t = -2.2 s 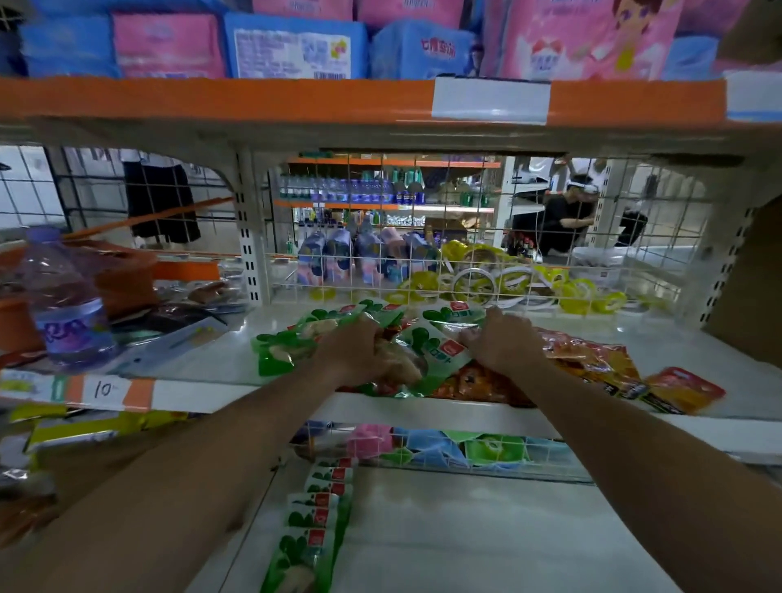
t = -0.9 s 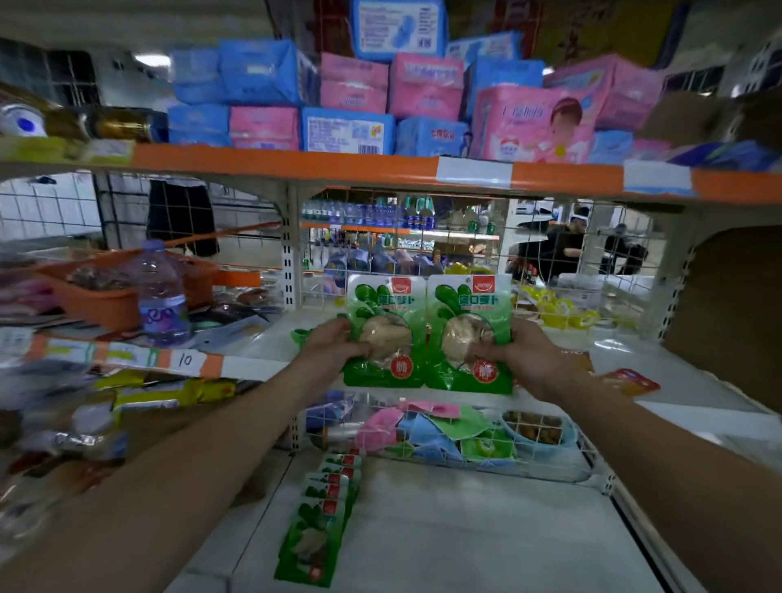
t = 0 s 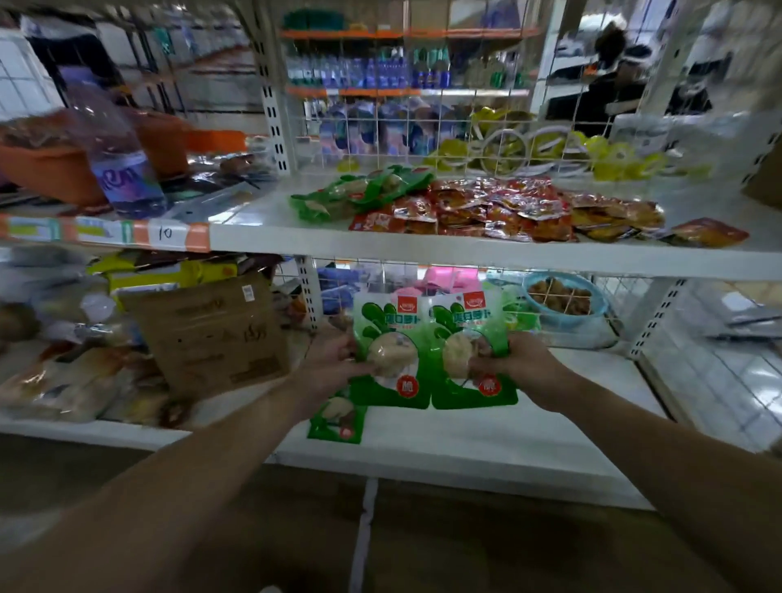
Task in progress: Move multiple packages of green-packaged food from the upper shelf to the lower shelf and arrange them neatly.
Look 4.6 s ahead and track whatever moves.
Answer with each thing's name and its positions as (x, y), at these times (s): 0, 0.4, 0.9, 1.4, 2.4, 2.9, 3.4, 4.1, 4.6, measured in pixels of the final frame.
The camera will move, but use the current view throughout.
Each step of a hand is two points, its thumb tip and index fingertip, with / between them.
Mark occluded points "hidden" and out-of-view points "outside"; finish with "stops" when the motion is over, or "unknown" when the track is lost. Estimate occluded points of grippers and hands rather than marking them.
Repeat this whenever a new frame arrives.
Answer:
green snack pouch: (391, 351) (399, 350) (409, 372) (411, 369) (393, 339) hidden hidden hidden hidden
green snack pouch: (470, 348) (452, 342) (453, 365) (455, 362) (417, 354) (405, 362) stops
left hand: (379, 370)/(378, 352) (396, 362)/(391, 350) (406, 375)/(397, 362) (404, 391)/(420, 372) (388, 360)/(396, 336) (381, 353)/(388, 334) (389, 354)/(389, 336) (414, 340)/(408, 313) (416, 330)/(410, 286)
right hand: (472, 368)/(468, 350) (449, 353)/(449, 339) (451, 373)/(455, 366) (453, 371)/(457, 363) (416, 361)/(421, 354) (403, 369)/(420, 366) (405, 363)/(422, 357) (425, 340)/(430, 316) (427, 330)/(438, 298)

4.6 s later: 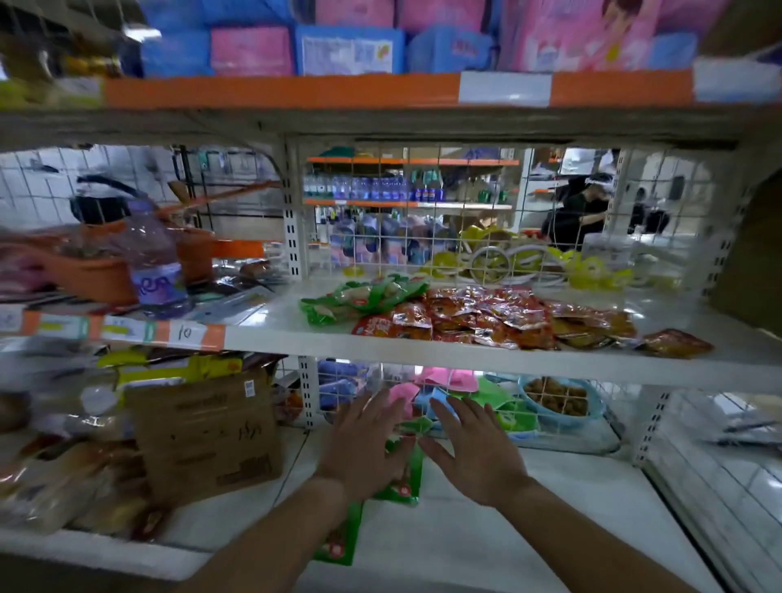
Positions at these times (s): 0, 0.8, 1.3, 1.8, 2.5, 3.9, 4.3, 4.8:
green snack pouch: hidden hidden (359, 299) (354, 298) (371, 253) (381, 448) (377, 441) (394, 473)
green snack pouch: hidden hidden (392, 289) (401, 295) (458, 265) (475, 458) (454, 438) (444, 463)
left hand: (413, 433)/(407, 388) (368, 321)/(360, 302) (352, 277)/(327, 293) (366, 306)/(336, 289) (367, 280)/(362, 261) (366, 465)/(377, 442) (366, 452)/(368, 431) (385, 478)/(382, 467)
right hand: (423, 433)/(434, 400) (387, 325)/(402, 303) (403, 284)/(419, 284) (398, 300)/(435, 290) (462, 263)/(459, 251) (477, 472)/(471, 444) (451, 448)/(453, 428) (442, 471)/(444, 458)

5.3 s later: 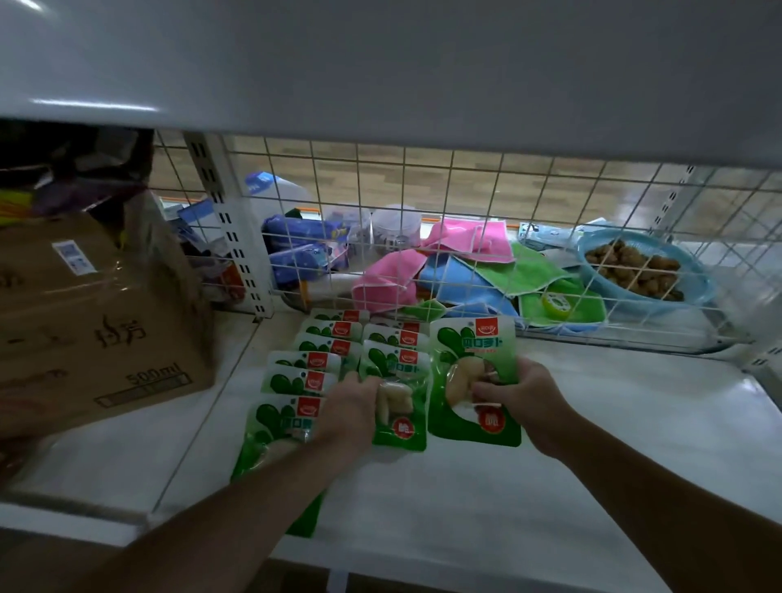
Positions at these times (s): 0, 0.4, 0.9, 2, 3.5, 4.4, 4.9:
green snack pouch: (395, 395) (397, 393) (381, 376) (395, 355) stops
green snack pouch: (474, 380) (480, 383) (438, 402) (390, 423) (390, 387) stops
left hand: (371, 398)/(381, 377) (374, 426)/(420, 386) (365, 405)/(394, 352) (339, 389)/(357, 350) unknown
right hand: (473, 392)/(477, 369) (479, 393)/(484, 371) (430, 409)/(439, 389) (383, 415)/(415, 405) unknown

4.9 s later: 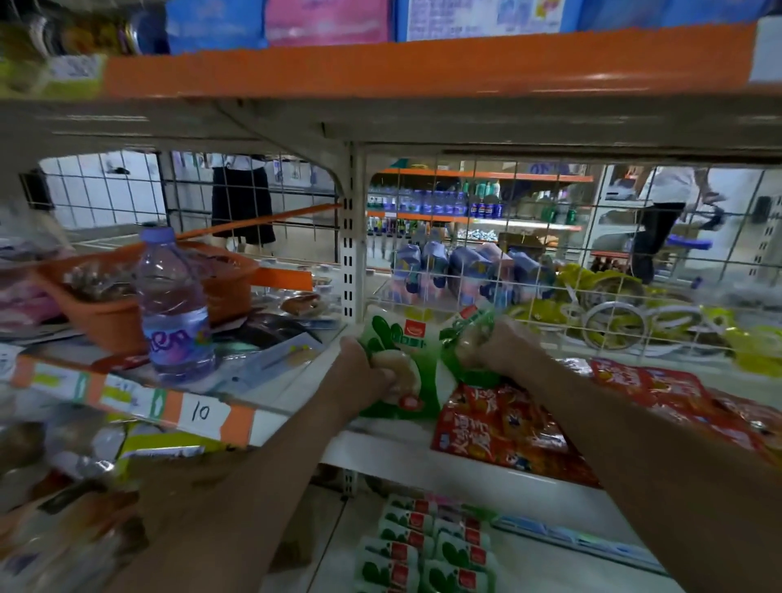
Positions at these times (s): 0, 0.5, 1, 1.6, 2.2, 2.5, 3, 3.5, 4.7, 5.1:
green snack pouch: (400, 364) (426, 343) (524, 387) outside outside outside outside outside hidden outside
green snack pouch: (469, 346) (529, 332) (745, 422) outside outside outside outside outside outside outside
left hand: (392, 375)/(373, 356) (412, 361)/(391, 328) (493, 438)/(492, 386) outside outside outside outside outside/(446, 559) outside outside
right hand: (458, 350)/(483, 348) (529, 339)/(526, 318) (724, 459)/(684, 393) outside outside outside outside outside outside outside

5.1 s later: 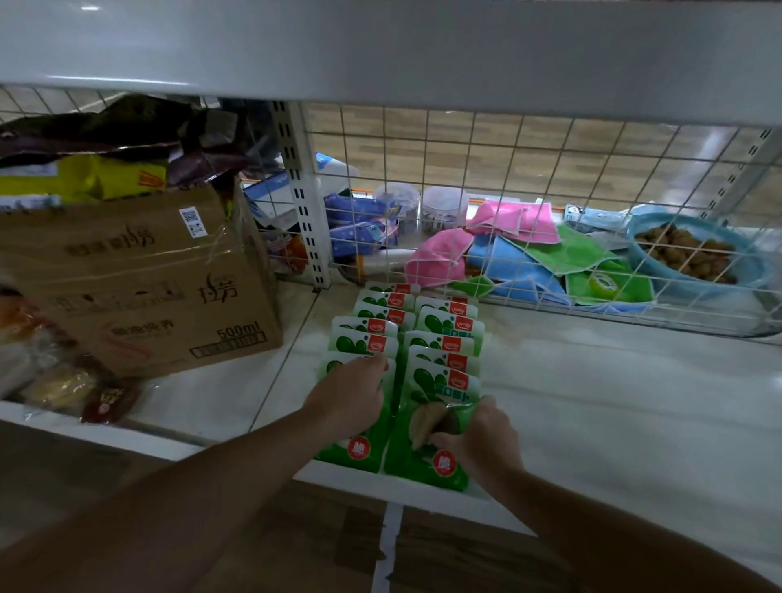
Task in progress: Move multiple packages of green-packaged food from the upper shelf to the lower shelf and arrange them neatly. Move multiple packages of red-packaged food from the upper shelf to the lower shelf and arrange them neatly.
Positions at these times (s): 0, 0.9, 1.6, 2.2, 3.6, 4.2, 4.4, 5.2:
red snack packet: hidden hidden hidden hidden outside outside outside (535, 355)
red snack packet: hidden hidden hidden hidden outside hidden hidden (647, 376)
left hand: (382, 378)/(388, 365) (425, 372)/(420, 351) (605, 336)/(557, 251) unknown
right hand: (431, 435)/(463, 415) (450, 411)/(482, 382) (633, 350)/(617, 265) unknown

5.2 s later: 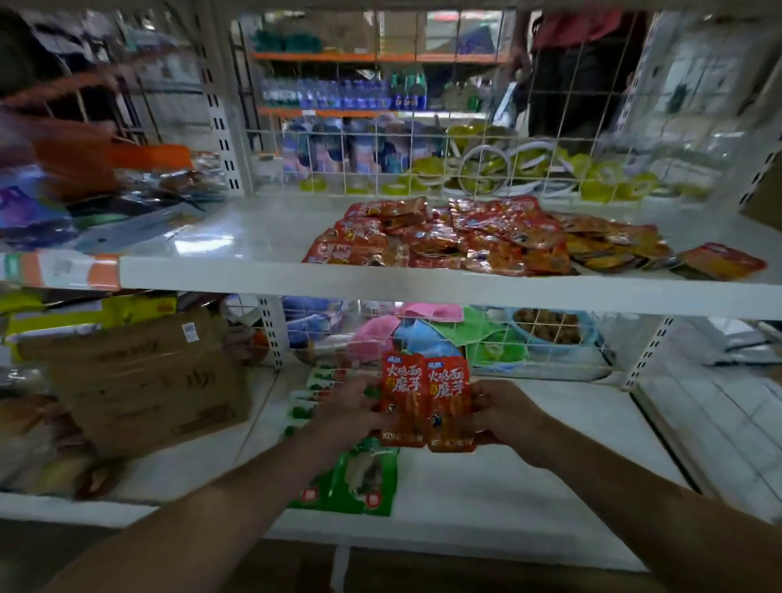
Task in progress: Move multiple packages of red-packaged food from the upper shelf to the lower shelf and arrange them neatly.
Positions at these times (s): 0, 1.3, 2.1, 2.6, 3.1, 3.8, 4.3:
red snack packet: (403, 400) (430, 412) (434, 389) (427, 373) (434, 372) stops
red snack packet: (450, 403) (464, 415) (471, 426) (437, 395) stops
left hand: (404, 422)/(396, 388) (431, 420)/(438, 403) (427, 409)/(448, 390) (415, 398)/(432, 385) (421, 400)/(431, 390) (430, 386)/(425, 367) (444, 393)/(432, 357)
right hand: (455, 429)/(449, 405) (462, 426)/(468, 414) (470, 437)/(476, 423) (438, 407)/(444, 393) (434, 405)/(439, 401) (444, 387)/(463, 375) (456, 394)/(465, 357)

